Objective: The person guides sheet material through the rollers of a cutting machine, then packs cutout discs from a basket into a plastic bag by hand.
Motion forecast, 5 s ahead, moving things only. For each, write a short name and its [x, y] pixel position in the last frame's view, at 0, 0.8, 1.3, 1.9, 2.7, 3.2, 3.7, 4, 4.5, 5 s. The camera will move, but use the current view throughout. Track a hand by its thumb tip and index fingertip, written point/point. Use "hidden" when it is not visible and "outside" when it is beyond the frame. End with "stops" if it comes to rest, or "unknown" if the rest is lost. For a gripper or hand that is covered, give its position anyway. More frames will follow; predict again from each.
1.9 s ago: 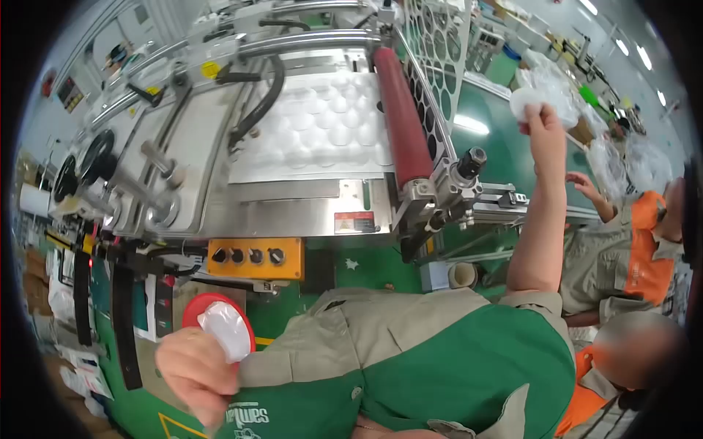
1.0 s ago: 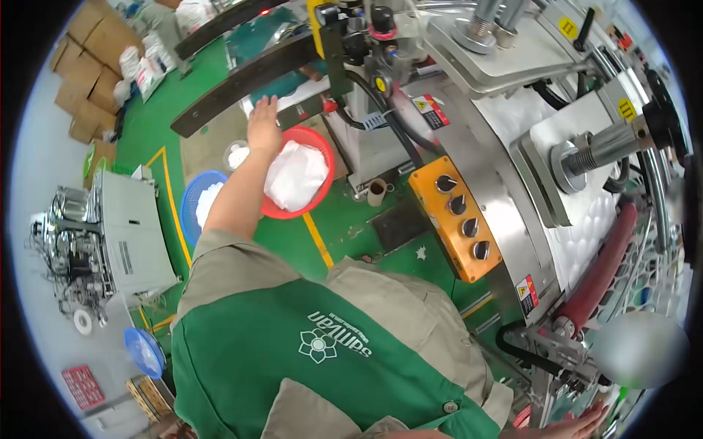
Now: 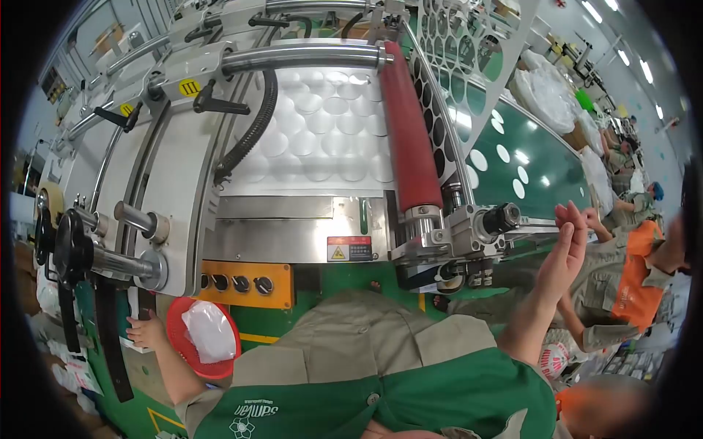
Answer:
left hand: [149, 312]/[125, 317] [150, 313]/[127, 318] [149, 312]/[126, 318] [214, 373]/[189, 381] unknown
right hand: [569, 225]/[570, 206] [565, 229]/[565, 210] [550, 165]/[542, 154] [427, 53]/[431, 54] unknown

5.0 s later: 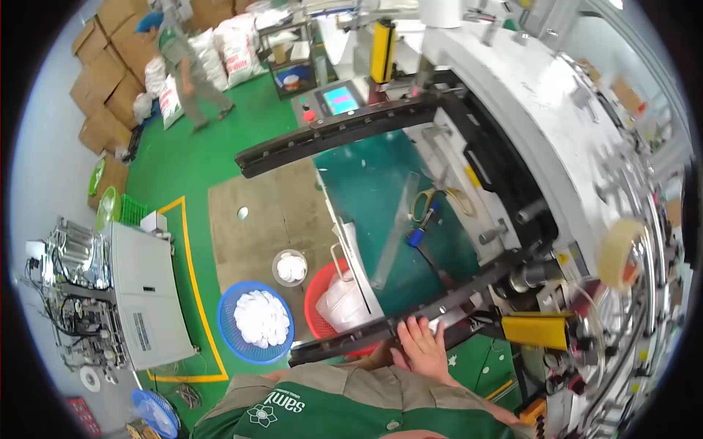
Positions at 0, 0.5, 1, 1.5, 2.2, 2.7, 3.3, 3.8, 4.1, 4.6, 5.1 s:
clear plastic bag: hidden hidden hidden [356, 305] [356, 305] [353, 302] [334, 314] [245, 379] [212, 399] [194, 384] [139, 358]
left hand: [405, 360]/[414, 337] [423, 359]/[436, 342] [375, 414]/[376, 404] [307, 433]/[302, 427] [271, 403]/[272, 401] [290, 410]/[293, 409] [286, 388]/[290, 386] [220, 386]/[227, 382] [204, 427]/[208, 414] [159, 408]/[163, 385] [115, 375]/[111, 369]
right hand: [395, 352]/[401, 327] [440, 428]/[469, 416] outside outside/[417, 435] [355, 344]/[364, 337] [348, 319]/[356, 315] [352, 304]/[355, 303] [289, 383]/[283, 388] [258, 390]/[249, 395] [221, 368]/[217, 376] [163, 361]/[157, 365]

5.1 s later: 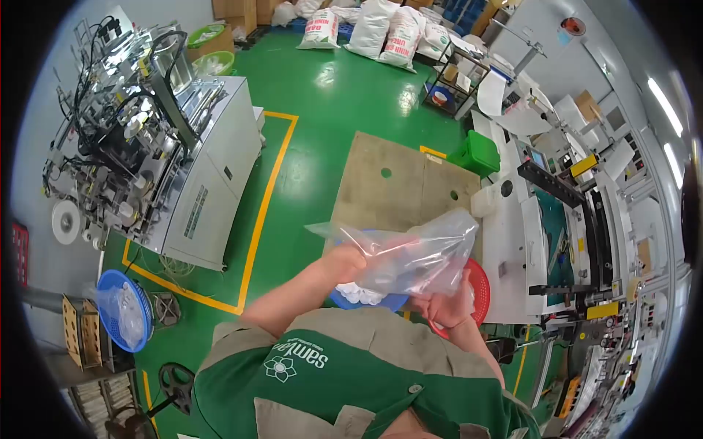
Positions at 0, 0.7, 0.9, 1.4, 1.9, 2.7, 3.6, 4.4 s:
blue plastic basket: [366, 274] [366, 274] [366, 274] [366, 274] [366, 274] [366, 274] [369, 271] [395, 235]
clear plastic bag: [406, 255] [412, 265] [379, 242] [358, 266] [357, 242] [338, 162] [373, 209] [387, 182]
pile of white discs: [362, 288] [362, 288] [362, 288] [362, 288] [362, 288] [362, 288] [367, 275] [389, 231]
left hand: [360, 267]/[384, 252] [353, 244]/[342, 229] [379, 263]/[366, 230] [319, 238]/[325, 237] [342, 210]/[338, 196] [317, 174]/[318, 173] [358, 229]/[359, 227] [366, 174]/[359, 181]
right hand: [475, 267]/[435, 272] [451, 236]/[443, 231] [402, 235]/[392, 219] [411, 262]/[388, 267] [394, 238]/[392, 233] [356, 151]/[358, 149] [393, 240]/[395, 237] [406, 185]/[408, 181]

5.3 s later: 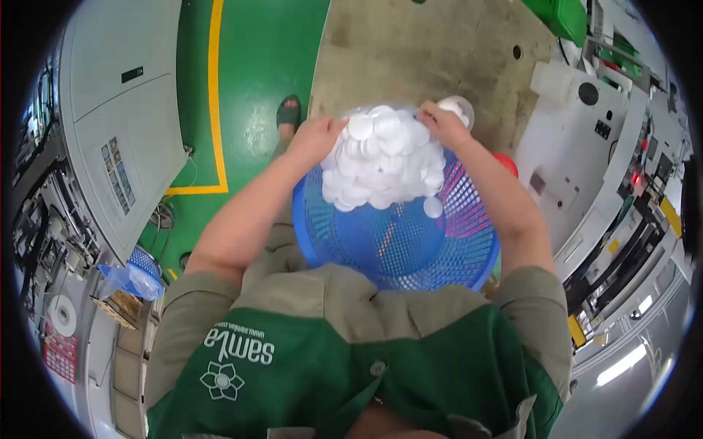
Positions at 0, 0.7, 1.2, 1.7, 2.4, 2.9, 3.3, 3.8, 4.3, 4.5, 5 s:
blue plastic basket: [395, 214] [393, 213] [394, 222] [391, 219] [386, 221] [388, 226] [390, 222] [394, 217] [372, 209] [373, 202] [368, 220]
clear plastic bag: [379, 112] [382, 125] [378, 139] [373, 138] [373, 136] [361, 131] [355, 123] [356, 123] [353, 117] [357, 113] [355, 118]
pile of white discs: [382, 159] [383, 159] [381, 174] [377, 171] [377, 161] [378, 170] [373, 160] [373, 153] [360, 147] [364, 140] [359, 150]
left hand: [346, 121]/[329, 132] [340, 148]/[331, 140] [340, 165]/[330, 162] [340, 161]/[331, 155] [337, 162]/[325, 159] [339, 178]/[329, 172] [336, 176]/[328, 173] [339, 167]/[336, 161] [320, 155]/[319, 149] [328, 142]/[326, 136] [320, 160]/[320, 154]
right hand: [421, 118]/[424, 115] [424, 135]/[425, 134] [416, 145]/[416, 144] [412, 146]/[413, 144] [412, 145]/[413, 142] [409, 157]/[411, 156] [408, 153]/[409, 152] [414, 144]/[415, 144] [404, 139]/[403, 140] [409, 134]/[408, 135] [408, 156]/[404, 153]

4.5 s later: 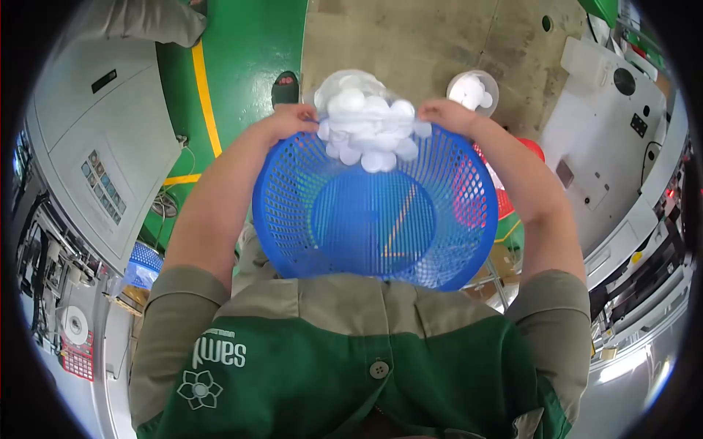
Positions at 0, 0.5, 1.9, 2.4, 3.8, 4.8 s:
blue plastic basket: [376, 203] [369, 226] [401, 224] [374, 163] [406, 174] [406, 174]
clear plastic bag: [354, 93] [351, 101] [357, 109] [285, 139] outside hidden
pile of white discs: [367, 123] [361, 136] [360, 100] [278, 135] outside hidden
left hand: [319, 131]/[317, 123] [309, 154]/[310, 146] [308, 131]/[302, 130] [221, 170]/[227, 168] unknown
right hand: [420, 118]/[420, 119] [419, 147]/[414, 142] [455, 228]/[453, 221] [422, 204]/[428, 199] outside unknown

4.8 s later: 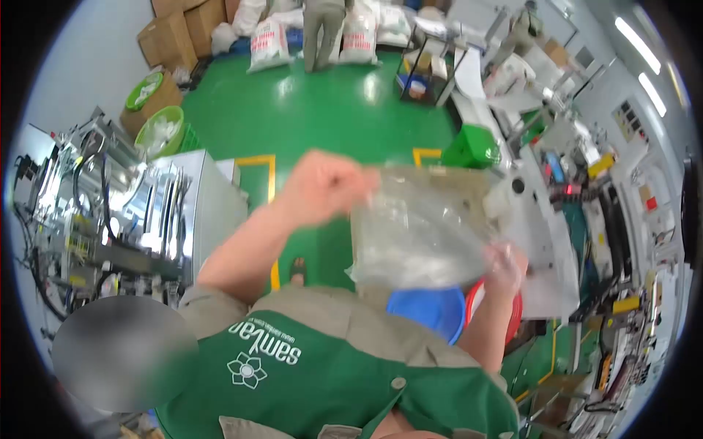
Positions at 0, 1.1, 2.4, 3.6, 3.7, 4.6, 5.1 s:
clear plastic bag: [420, 230] outside outside stops
pile of white discs: [412, 261] outside outside hidden hidden outside outside
left hand: [369, 185]/[360, 201] outside outside outside stops
right hand: [489, 253]/[487, 250] outside outside outside outside outside outside

